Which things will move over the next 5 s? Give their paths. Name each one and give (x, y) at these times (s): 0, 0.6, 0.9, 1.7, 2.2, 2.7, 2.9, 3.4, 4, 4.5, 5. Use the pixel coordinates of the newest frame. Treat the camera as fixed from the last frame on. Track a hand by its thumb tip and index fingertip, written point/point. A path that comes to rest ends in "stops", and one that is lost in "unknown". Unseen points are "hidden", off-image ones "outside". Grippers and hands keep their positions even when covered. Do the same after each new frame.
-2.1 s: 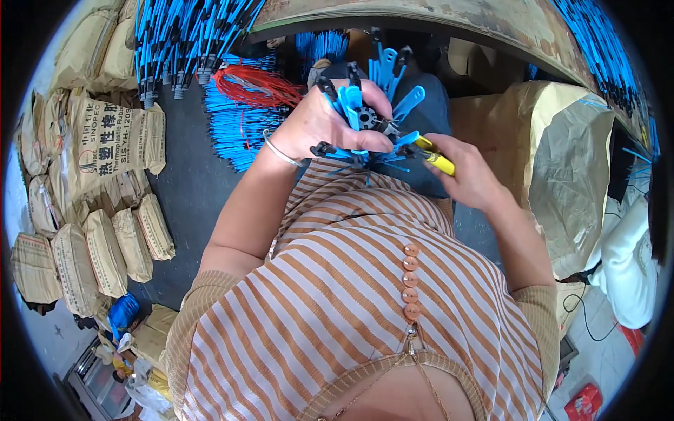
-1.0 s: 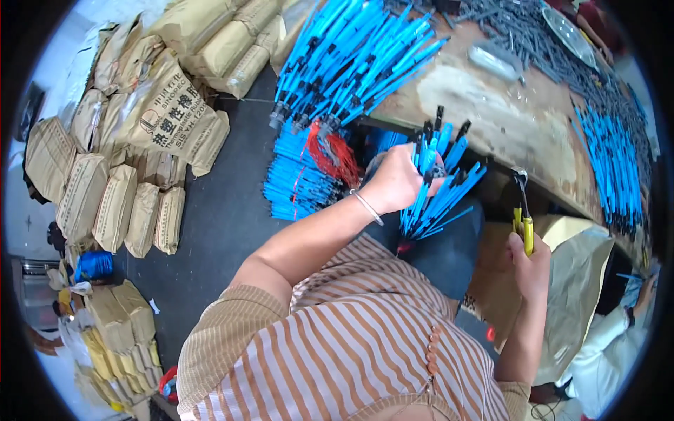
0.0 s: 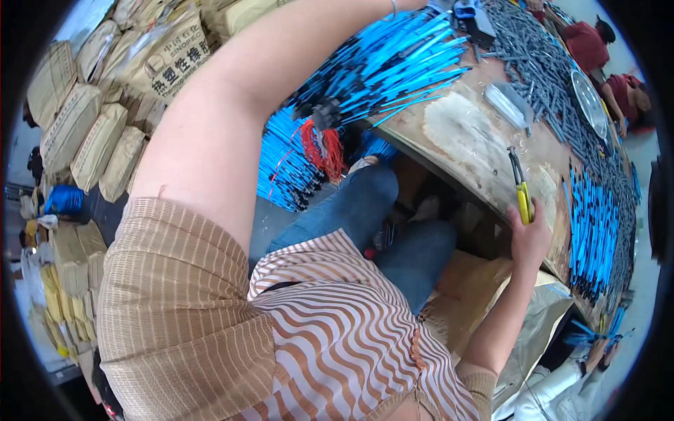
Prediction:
yellow-handled pliers: (521, 187) (508, 184) (513, 187) stops
blue umbrella frame with gray hub: (374, 63) (364, 51) stops
bunch of blue umbrella ribs: hidden hidden hidden hidden hidden hidden hidden (576, 218) (576, 217) (612, 193) (553, 199)
left hand: outside (223, 63)/(242, 33) (248, 83)/(247, 63) (268, 120)/(274, 120) (425, 201)/(425, 197) (486, 158)/(488, 138) (494, 179)/(503, 156) (513, 229)/(531, 203) (581, 184)/(579, 178) (551, 132)/(556, 139) (568, 163)/(571, 173)
right hand: (514, 209)/(533, 201) (498, 196)/(523, 184) (450, 180)/(476, 154) (448, 138)/(474, 117) (548, 191)/(562, 183) (567, 245)/(574, 242) (576, 244)/(577, 245) (581, 219)/(580, 219) (578, 225)/(577, 226) (624, 182)/(623, 180) (562, 212)/(557, 215)

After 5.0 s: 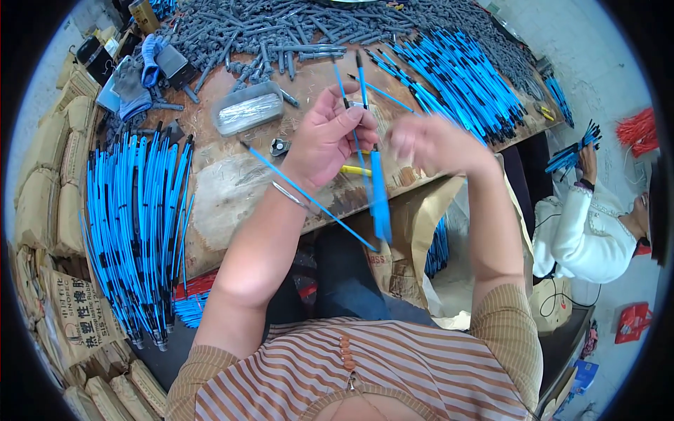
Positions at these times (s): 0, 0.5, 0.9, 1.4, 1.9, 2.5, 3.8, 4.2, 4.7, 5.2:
bunch of blue umbrella ribs: (369, 153) (363, 153) (367, 144) (390, 155) (377, 157) (380, 137) (357, 153) (363, 161) (350, 154) (375, 163)
left hand: (346, 100)/(363, 101) (353, 118)/(363, 113) (340, 92)/(358, 95) (387, 119)/(380, 110) (367, 128)/(371, 120) (368, 111)/(371, 103) (331, 90)/(339, 90) (345, 99)/(346, 103) (334, 98)/(330, 102) (368, 126)/(377, 126)
right hand: (397, 141)/(397, 143) (418, 79)/(425, 73) (408, 122)/(406, 131) (414, 154)/(418, 162) (399, 157)/(405, 159) (408, 144)/(414, 140) (390, 192)/(395, 173) (377, 231)/(390, 215) (338, 217)/(343, 181) (432, 127)/(435, 115)

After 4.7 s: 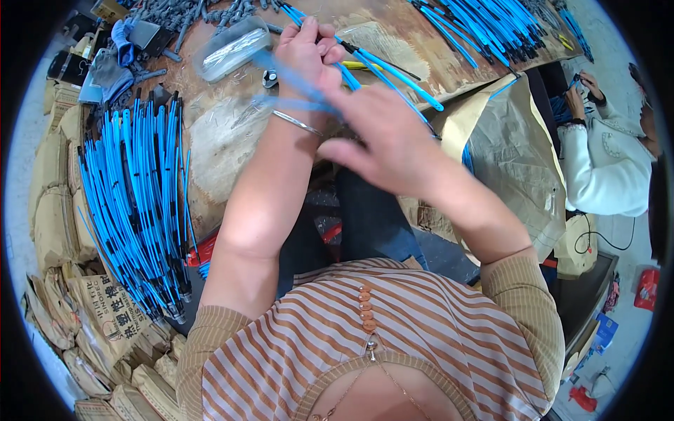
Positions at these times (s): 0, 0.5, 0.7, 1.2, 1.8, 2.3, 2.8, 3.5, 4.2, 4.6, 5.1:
bunch of blue umbrella ribs: (342, 68) (373, 72) (395, 75) (371, 75) (379, 76) (366, 75) (364, 75) (368, 61) (374, 67) (358, 68) (362, 62)
left hand: (315, 16)/(311, 21) (356, 31)/(367, 30) (380, 79)/(393, 78) (354, 32)/(364, 28) (364, 36)/(372, 31) (350, 32)/(357, 25) (337, 33)/(341, 28) (349, 25)/(352, 19) (360, 42)/(371, 33) (334, 20)/(344, 16) (344, 23)/(347, 15)
right hand: (337, 140)/(335, 97) (436, 31)/(438, 19) (428, 8)/(439, 6) (422, 14)/(424, 12) (453, 8)/(462, 8) outside outside outside unknown

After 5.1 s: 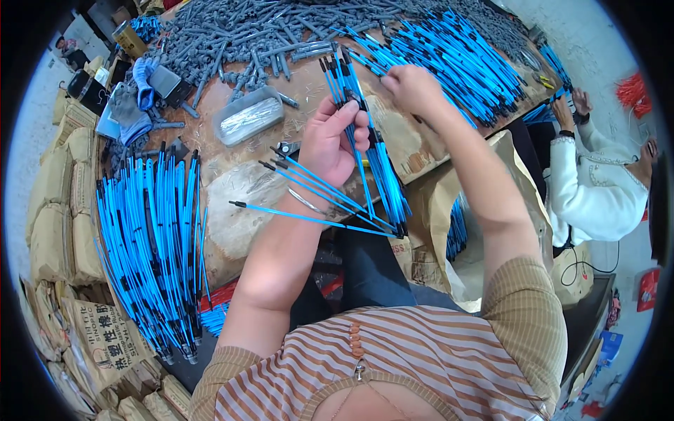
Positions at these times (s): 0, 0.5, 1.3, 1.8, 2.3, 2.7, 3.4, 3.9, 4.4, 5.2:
bunch of blue umbrella ribs: (363, 142) (368, 140) (357, 133) (354, 134) (357, 134) (365, 136) (374, 143) (365, 146) (355, 253) (298, 305)
left hand: (348, 105)/(351, 98) (343, 107)/(345, 86) (349, 103)/(346, 92) (338, 103)/(333, 94) (338, 101)/(342, 92) (342, 100)/(351, 94) (369, 125)/(372, 110) (352, 114)/(355, 101) (354, 255)/(359, 232) (313, 277)/(308, 262)
right hand: (386, 80)/(395, 77) (450, 38)/(448, 41) (381, 52)/(387, 48) (361, 80)/(366, 75) (411, 21)/(416, 16) (391, 126)/(393, 111) (406, 56)/(409, 60) (453, 27)/(454, 17) (397, 249)/(389, 227) (278, 282)/(250, 257)

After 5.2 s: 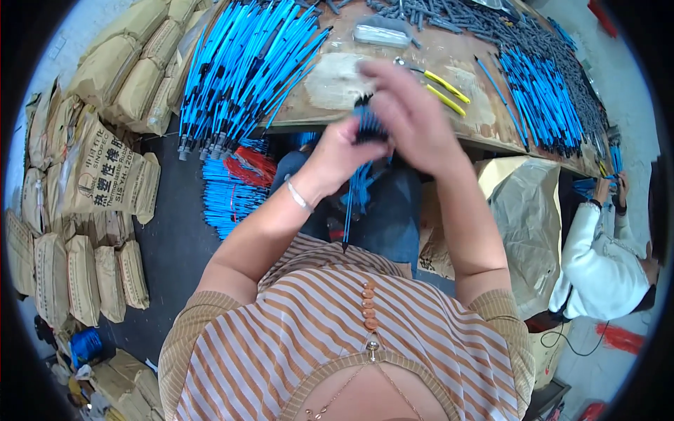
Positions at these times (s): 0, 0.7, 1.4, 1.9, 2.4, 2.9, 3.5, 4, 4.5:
bunch of blue umbrella ribs: (363, 153) (343, 130) (345, 136) (346, 136) (347, 137) (347, 136) (353, 131) (345, 149) (348, 141)
thin metal wire: hidden hidden (378, 82) (379, 83) (378, 83) (376, 78) (374, 74) (365, 88) (367, 85)
left hand: (382, 147)/(387, 132) (354, 116)/(358, 110) (358, 120)/(362, 112) unknown
right hand: (381, 100)/(372, 73) (385, 30)/(389, 29) (393, 95)/(386, 83) (399, 94)/(388, 81) (397, 94)/(387, 82) (401, 88)/(386, 75) (394, 86)/(383, 72) (388, 96)/(372, 82) (389, 92)/(378, 81)

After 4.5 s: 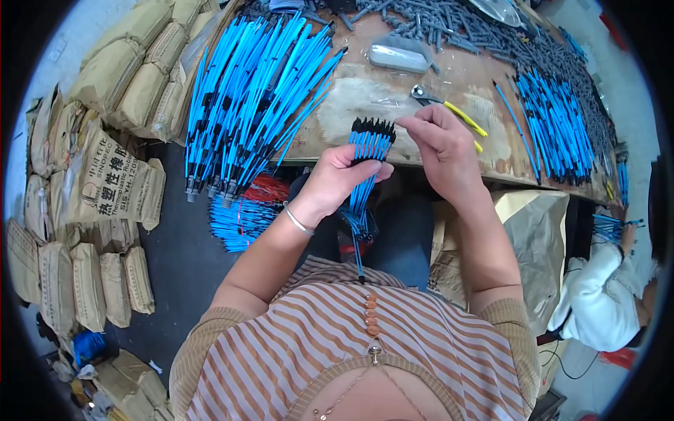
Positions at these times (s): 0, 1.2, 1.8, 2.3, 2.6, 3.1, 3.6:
bunch of blue umbrella ribs: (365, 177) (365, 180) (363, 186) (365, 185) (360, 189) (364, 192) (364, 197)
thin metal wire: (390, 122) (382, 123) (380, 128) (372, 135) (374, 169) stops
left hand: (377, 164)/(384, 154) (376, 166)/(386, 157) (374, 169)/(385, 158) (378, 172)/(388, 160) (374, 179)/(383, 168) (378, 182)/(387, 170) (376, 184)/(387, 175)
right hand: (413, 131)/(402, 119) (405, 131)/(396, 121) (405, 130)/(392, 123) (396, 123)/(387, 102) (419, 48)/(418, 42) (411, 41)/(414, 44) (435, 170)/(428, 157)

